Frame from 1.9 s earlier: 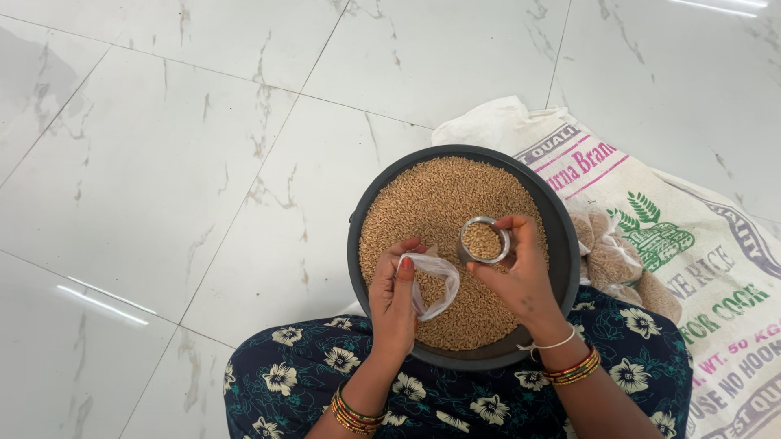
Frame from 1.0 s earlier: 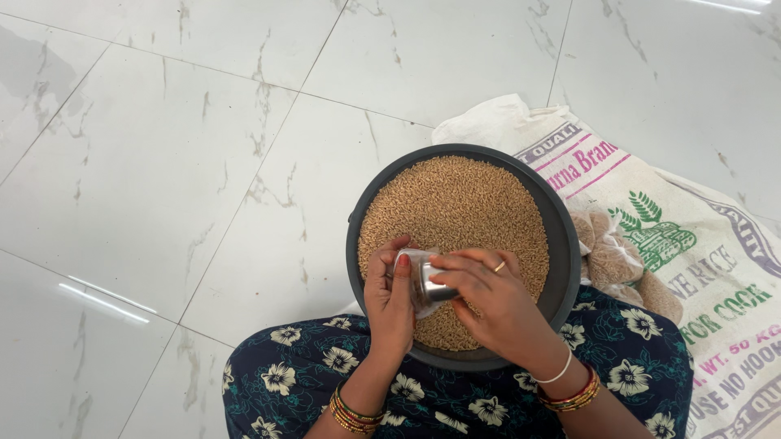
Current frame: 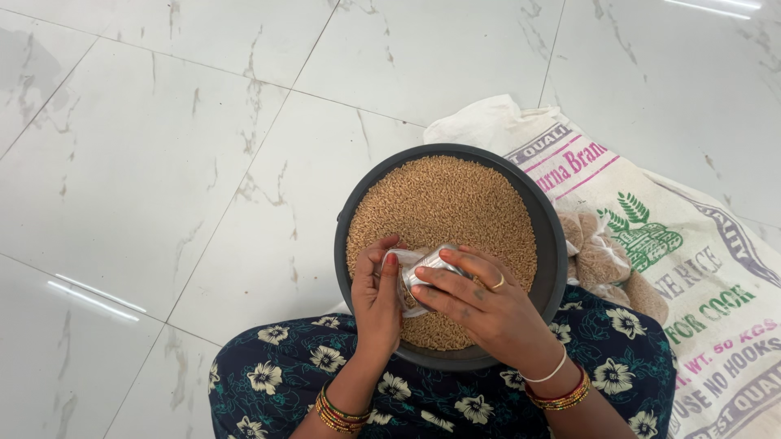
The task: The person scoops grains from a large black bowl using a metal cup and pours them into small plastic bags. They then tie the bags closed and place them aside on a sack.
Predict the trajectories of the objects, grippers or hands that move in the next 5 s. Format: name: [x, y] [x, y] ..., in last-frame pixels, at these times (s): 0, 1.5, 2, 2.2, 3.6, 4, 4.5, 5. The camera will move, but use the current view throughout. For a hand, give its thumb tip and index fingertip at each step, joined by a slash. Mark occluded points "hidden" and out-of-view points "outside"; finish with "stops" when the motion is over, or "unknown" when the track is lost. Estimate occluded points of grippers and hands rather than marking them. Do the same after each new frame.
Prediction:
small steel cup: [432, 272] [481, 296] stops
small clear plastic bag: [410, 284] [450, 276] [461, 272] [456, 268] [457, 274] [450, 270] [443, 277] [452, 292]
left hand: [390, 258]/[397, 255] [415, 282]/[423, 280] [451, 296]/[442, 283] [436, 285]/[430, 285] [422, 283]/[429, 255] [417, 269]/[427, 254] [413, 270]/[418, 270] [421, 275]/[418, 282]
right hand: [443, 308]/[423, 292] [481, 247]/[488, 249] [490, 255]/[485, 249] [469, 271]/[481, 252] [493, 247]/[482, 251] [482, 265]/[463, 248] [472, 264]/[468, 267] [478, 269]/[476, 280]

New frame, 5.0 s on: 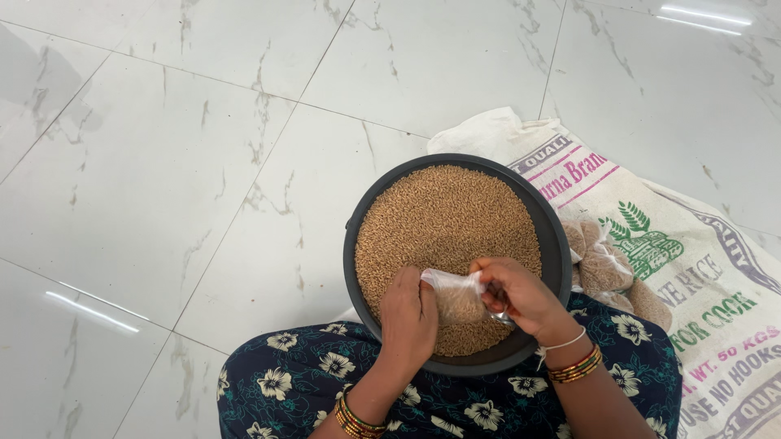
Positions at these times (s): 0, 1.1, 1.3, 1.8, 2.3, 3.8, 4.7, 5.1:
small clear plastic bag: [455, 296] [455, 285] [452, 292] [454, 293] [443, 281] [446, 299] stops
left hand: [425, 280]/[422, 286] [460, 302]/[456, 306] [444, 289]/[444, 291] [442, 285]/[445, 280] [436, 282]/[439, 281] [441, 296]/[436, 290] [434, 293]/[430, 293] [444, 287]/[437, 283]
right hand: [481, 274]/[478, 286] [464, 273]/[465, 281] [455, 288]/[458, 292] [450, 307]/[463, 296] [450, 296]/[458, 289] [453, 298]/[448, 307] [449, 291]/[444, 294] [454, 281]/[445, 285]

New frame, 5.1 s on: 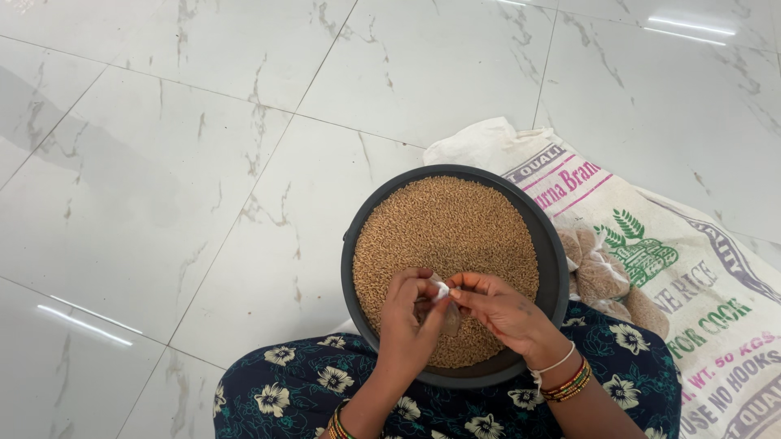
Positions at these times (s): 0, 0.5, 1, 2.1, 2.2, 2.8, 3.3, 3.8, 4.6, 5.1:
small clear plastic bag: [443, 302] [445, 293] [445, 289] [641, 279] [633, 288] [643, 291] [653, 294] stops
small clear plastic bag: hidden hidden hidden hidden hidden hidden hidden [352, 294] [434, 272] [431, 274]
left hand: [442, 296]/[435, 292] [424, 289]/[422, 295] [427, 289]/[423, 293] [392, 356]/[380, 323] [416, 359]/[416, 331] [440, 376]/[453, 351] [367, 340]/[367, 340] [330, 299]/[340, 285] [406, 290]/[405, 272] [394, 290]/[400, 287]
right hand: [452, 289]/[443, 293] [468, 291]/[471, 298] [466, 282]/[471, 282] [673, 260]/[675, 264] [657, 267]/[662, 269] [613, 249]/[619, 253] [509, 259]/[508, 254] [428, 300]/[428, 282] [470, 268]/[467, 269] [477, 264]/[478, 257]

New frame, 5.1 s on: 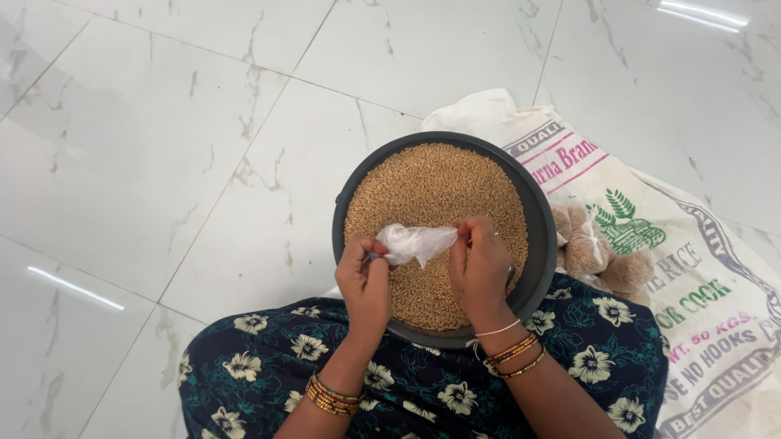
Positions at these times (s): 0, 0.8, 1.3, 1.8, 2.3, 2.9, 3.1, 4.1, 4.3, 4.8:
small steel cup: [510, 273] [510, 273] [510, 273] [510, 273] [510, 273] [510, 273] [510, 273] [510, 273] [510, 273] [476, 264]
small clear plastic bag: [415, 243] [411, 228] [441, 241] [460, 259] [463, 258] [436, 224] [423, 229] [430, 251] stops
left hand: [378, 258]/[384, 255] [402, 251]/[399, 213] [408, 264]/[406, 217] [422, 294]/[422, 248] [439, 287]/[452, 263] [429, 316]/[422, 234] [440, 309]/[434, 236] [410, 282]/[425, 257] [402, 281]/[412, 244] [403, 282]/[411, 245]
right hand: [461, 234]/[462, 226] [441, 244]/[426, 218] [467, 230]/[477, 218] [498, 216]/[496, 208] [503, 214]/[500, 217] [410, 297]/[430, 259] [432, 276]/[440, 253] [447, 259]/[441, 231] [471, 255]/[478, 227] [465, 271]/[477, 245]

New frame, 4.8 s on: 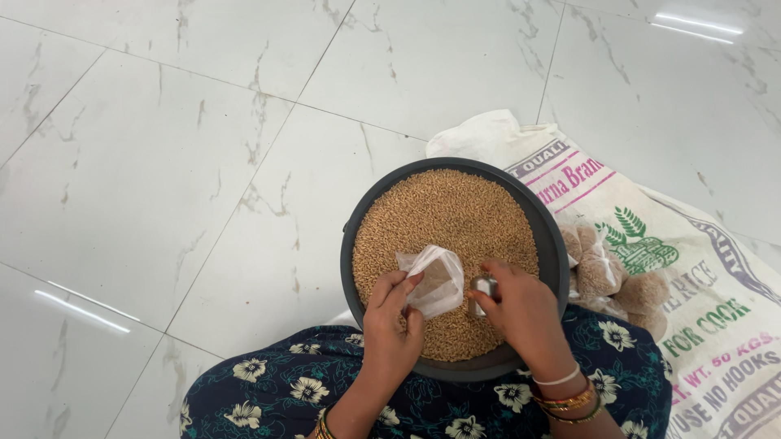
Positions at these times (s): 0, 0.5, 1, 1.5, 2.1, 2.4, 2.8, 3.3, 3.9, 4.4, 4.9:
small steel cup: [484, 296] [484, 296] [501, 272] [488, 282] [473, 294] [476, 280] [482, 265] [495, 280] [450, 290] [455, 281] [475, 312]
left hand: [409, 309]/[417, 272] [407, 309]/[415, 273] [408, 308]/[416, 272] [407, 306]/[415, 270] [407, 306]/[412, 271] [404, 305]/[406, 270] [404, 304]/[406, 268] [431, 308]/[420, 267] [437, 320]/[430, 270] [429, 315]/[420, 266] [417, 305]/[413, 265]
right hand: [471, 296]/[483, 269] [477, 325]/[466, 303] [482, 286]/[491, 262] [469, 289]/[471, 277] [468, 321]/[475, 291] [465, 304]/[487, 290] [477, 284]/[489, 252] [483, 306]/[511, 250] [449, 308]/[447, 273] [455, 306]/[439, 286] [481, 316]/[462, 293]

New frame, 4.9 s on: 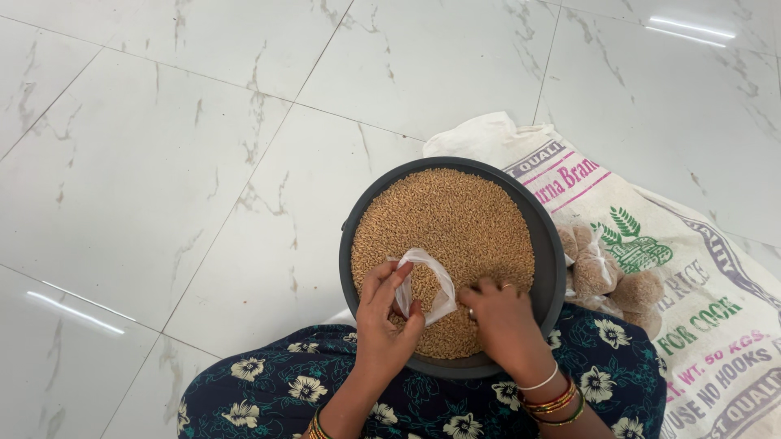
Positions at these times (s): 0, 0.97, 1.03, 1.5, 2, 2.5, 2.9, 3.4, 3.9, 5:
small steel cup: [473, 311] [495, 260] [494, 262] [454, 286] [447, 282] [500, 257] [490, 312] stops
small clear plastic bag: [423, 287] [422, 285] [422, 285] [416, 284] [415, 282] [426, 289] [421, 292] [420, 291] [423, 297] [453, 292]
left hand: [415, 304]/[411, 264] [413, 300]/[405, 261] [414, 300]/[406, 262] [414, 303]/[408, 263] [406, 308]/[408, 265] [408, 302]/[409, 266] [405, 289]/[399, 274] [394, 292]/[386, 277] [376, 289]/[388, 286] [418, 300]/[408, 302]
right hand: [479, 315]/[460, 292] [480, 280]/[503, 261] [479, 282]/[504, 258] [447, 312]/[475, 270] [442, 319]/[431, 303] [481, 276]/[508, 263] [448, 343]/[447, 303] [457, 305]/[454, 299] [448, 321]/[451, 310] [486, 264]/[491, 258]

